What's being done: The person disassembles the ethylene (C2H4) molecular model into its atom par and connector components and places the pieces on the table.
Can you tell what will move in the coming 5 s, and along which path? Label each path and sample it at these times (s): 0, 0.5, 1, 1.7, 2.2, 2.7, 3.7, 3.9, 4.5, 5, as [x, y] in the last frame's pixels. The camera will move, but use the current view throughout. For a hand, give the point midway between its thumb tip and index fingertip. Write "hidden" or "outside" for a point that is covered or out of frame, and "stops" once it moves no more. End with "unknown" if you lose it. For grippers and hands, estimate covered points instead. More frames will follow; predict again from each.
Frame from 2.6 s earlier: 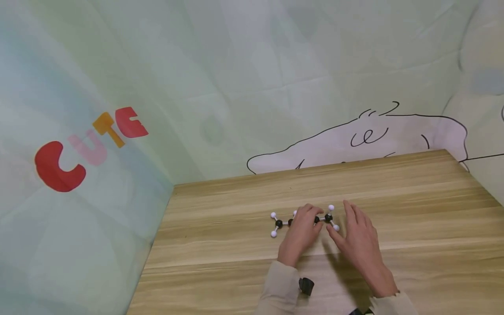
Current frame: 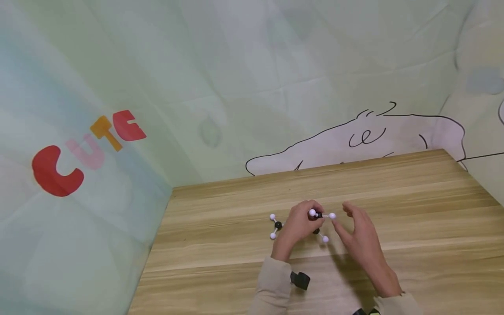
ball-and-stick ethylene molecule model: [317, 227] [316, 231] [315, 234] [312, 235] [310, 235] [292, 225] [302, 224] [304, 225] stops
white hydrogen ball: [333, 215] [333, 219] [332, 221] [330, 223] [329, 224] [357, 216] [348, 214] [344, 211] stops
white hydrogen ball: [312, 213] [313, 216] [312, 218] [310, 219] [308, 219] [302, 218] [290, 215] [293, 215] [301, 211] [302, 210]
black carbon ball: [318, 215] [318, 218] [317, 220] [315, 221] [314, 221] [289, 211] [300, 211] [302, 212] [308, 212] [310, 211]
short white connector stick: [326, 215] [326, 219] [325, 221] [323, 223] [322, 224] [298, 212] [308, 211] [310, 211] [317, 213] [318, 211]
left hand: [313, 215] [314, 219] [313, 221] [310, 223] [309, 223] [289, 214] [294, 212] [296, 212] [301, 211] [303, 212]
right hand: [327, 210] [321, 216] [320, 220] [317, 221] [316, 222] [343, 215] [335, 213] [333, 211] [329, 211] [329, 210]

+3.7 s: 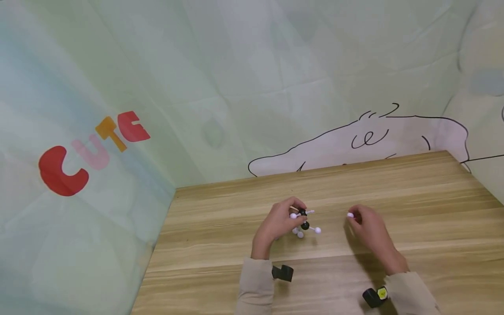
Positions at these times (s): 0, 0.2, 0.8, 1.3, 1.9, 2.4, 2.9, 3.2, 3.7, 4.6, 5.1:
ball-and-stick ethylene molecule model: [305, 225] [307, 225] [308, 226] [309, 228] [309, 229] [310, 229] [312, 233] [313, 236] [311, 240] [310, 239] [289, 227]
white hydrogen ball: [293, 216] [295, 216] [304, 212] [305, 210] [305, 210] [308, 210] [310, 215] [309, 217] [307, 219] [309, 219] [284, 208]
black carbon ball: [302, 212] [305, 213] [311, 212] [313, 212] [312, 212] [315, 213] [316, 216] [316, 219] [314, 221] [315, 222] [291, 212]
short white connector stick: [310, 212] [313, 212] [320, 213] [320, 212] [321, 213] [321, 214] [321, 217] [321, 220] [319, 223] [322, 224] [353, 211]
left hand: [296, 213] [298, 213] [304, 212] [305, 212] [304, 213] [306, 213] [308, 217] [308, 220] [306, 223] [307, 223] [284, 212]
right hand: [338, 214] [335, 212] [332, 212] [331, 211] [331, 206] [312, 212] [312, 217] [312, 219] [311, 223] [313, 224] [343, 212]

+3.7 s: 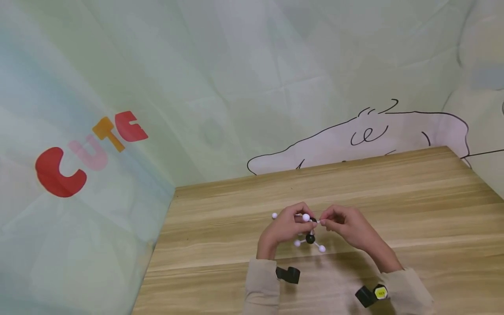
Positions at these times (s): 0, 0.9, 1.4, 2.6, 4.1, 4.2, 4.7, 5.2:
ball-and-stick ethylene molecule model: [310, 238] [309, 238] [288, 226] [291, 225] [302, 237] stops
white hydrogen ball: [306, 217] [308, 217] [283, 207] [296, 201] [317, 215] [318, 216] [320, 220] [321, 222]
black carbon ball: [313, 220] [314, 220] [290, 210] [301, 214] [316, 229] [316, 230] [315, 235] [315, 237]
short white connector stick: [318, 221] [320, 222] [352, 209] [342, 234] hidden hidden hidden hidden
short white connector stick: hidden hidden hidden [299, 207] [317, 223] [317, 223] hidden hidden
left hand: [305, 222] [305, 222] [283, 211] [293, 211] [309, 226] [310, 226] [310, 228] [309, 231]
right hand: [310, 221] [312, 222] [342, 209] [332, 236] [304, 216] [304, 217] [305, 220] [308, 222]

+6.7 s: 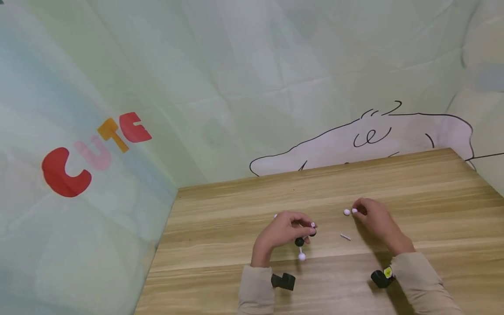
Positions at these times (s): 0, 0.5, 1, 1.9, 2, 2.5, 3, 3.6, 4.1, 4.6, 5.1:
ball-and-stick ethylene molecule model: [300, 242] [301, 242] [301, 243] [303, 242] [303, 242] [302, 244] [300, 245] [295, 253] [297, 241] [295, 234] [296, 234]
black carbon ball: [313, 232] [314, 231] [314, 231] [317, 233] [317, 233] [316, 234] [316, 237] [312, 253] [309, 231] [304, 220] [305, 220]
short white connector stick: [313, 225] [313, 225] [313, 225] [317, 227] [317, 227] [317, 228] [316, 232] [320, 226] [340, 204] [341, 239] [342, 240]
left hand: [306, 229] [305, 230] [305, 230] [310, 231] [310, 231] [308, 235] [307, 238] [303, 249] [301, 229] [295, 220] [295, 220]
right hand: [342, 210] [340, 210] [341, 210] [307, 219] [306, 221] [304, 226] [304, 227] [315, 219] [332, 204] [330, 239] [333, 242]

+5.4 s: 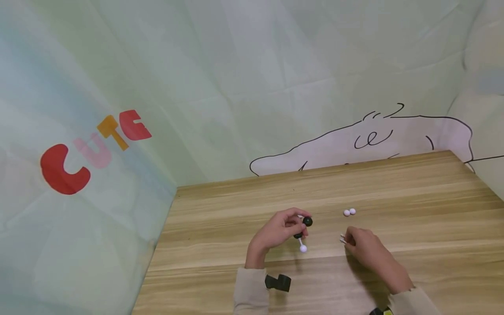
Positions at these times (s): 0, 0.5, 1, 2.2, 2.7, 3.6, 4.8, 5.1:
ball-and-stick ethylene molecule model: [298, 235] [303, 237] [309, 243] [310, 249] [309, 248] [305, 251] [298, 232] [297, 230]
black carbon ball: [308, 221] [312, 224] [318, 230] [324, 234] [323, 234] [332, 227] [403, 223] [403, 224]
short white connector stick: hidden hidden hidden hidden hidden [314, 243] [304, 227] [304, 226]
left hand: [298, 220] [301, 225] [305, 233] [308, 241] [307, 242] [300, 243] [291, 232] [292, 229]
right hand: [333, 242] [320, 227] [306, 228] [308, 234] [310, 234] [323, 225] [389, 222] [390, 222]

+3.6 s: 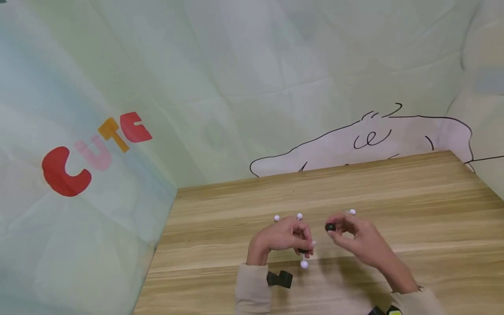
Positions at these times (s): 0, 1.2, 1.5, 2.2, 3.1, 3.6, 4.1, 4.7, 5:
ball-and-stick ethylene molecule model: [304, 251] [297, 233] [296, 230] [304, 228] [313, 233] [313, 235] [305, 233] [286, 221] [291, 221]
black carbon ball: [331, 227] [402, 223] [403, 224] hidden [402, 224] stops
short white connector stick: [313, 243] [303, 227] [303, 226] [314, 229] [320, 234] [321, 237] [332, 239] [343, 241] [343, 241]
left hand: [299, 244] [291, 232] [291, 230] [297, 228] [307, 235] [306, 238] [296, 233] [278, 222] [284, 221]
right hand: [322, 226] [389, 222] [390, 222] [350, 212] [311, 234] [313, 236] unknown

